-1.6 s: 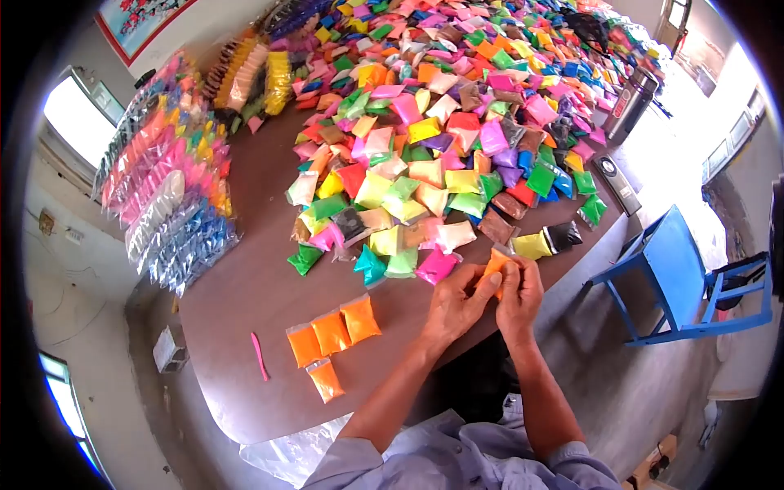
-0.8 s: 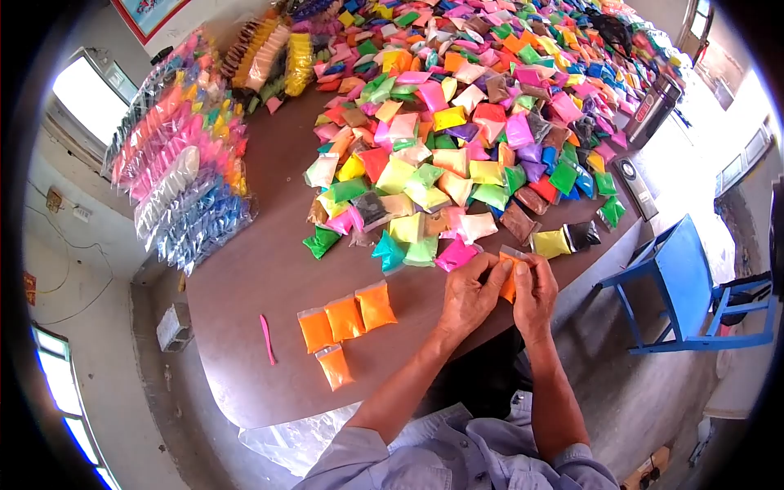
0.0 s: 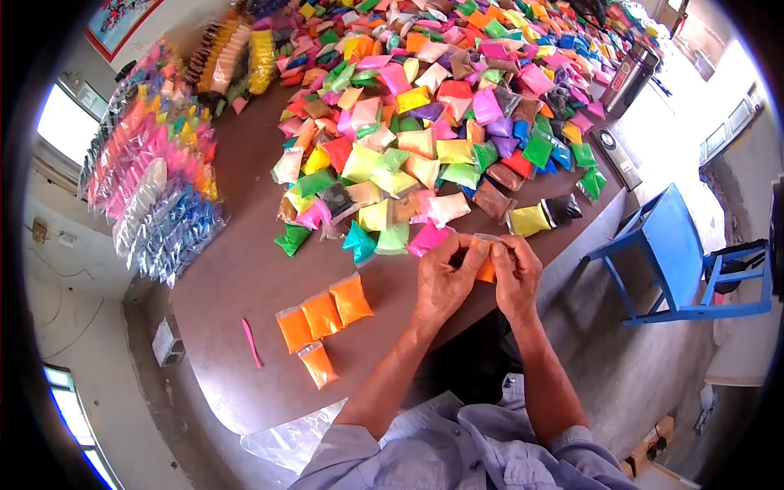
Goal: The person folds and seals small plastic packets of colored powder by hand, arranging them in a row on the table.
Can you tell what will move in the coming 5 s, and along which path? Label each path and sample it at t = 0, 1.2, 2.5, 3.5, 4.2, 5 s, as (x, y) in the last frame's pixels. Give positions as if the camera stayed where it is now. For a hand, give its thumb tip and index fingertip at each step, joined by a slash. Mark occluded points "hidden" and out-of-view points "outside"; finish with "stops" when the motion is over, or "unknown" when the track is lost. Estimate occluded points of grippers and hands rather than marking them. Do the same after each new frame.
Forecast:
orange powder packet: (486, 260) (490, 253) (494, 245) (487, 254) stops
right hand: (494, 246)/(493, 242) (509, 238)/(502, 237) (513, 239)/(509, 236) (499, 246)/(500, 241) stops

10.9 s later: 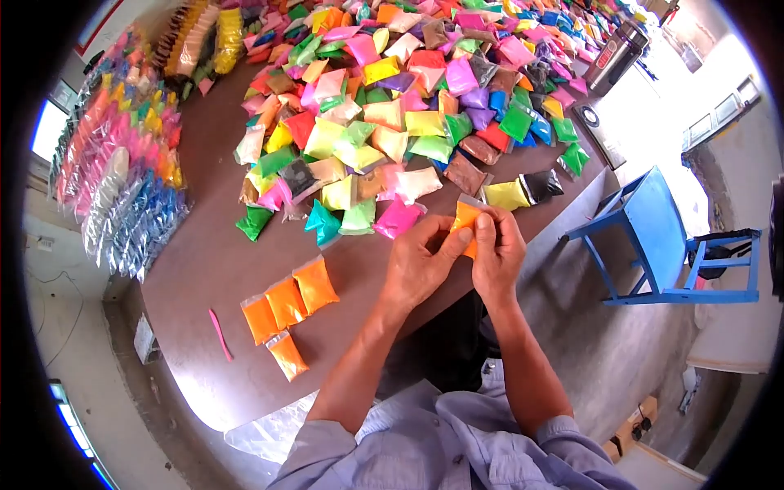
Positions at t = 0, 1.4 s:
orange powder packet: (467, 228) (452, 241)
right hand: (484, 215)/(480, 212) (468, 226)/(468, 222)

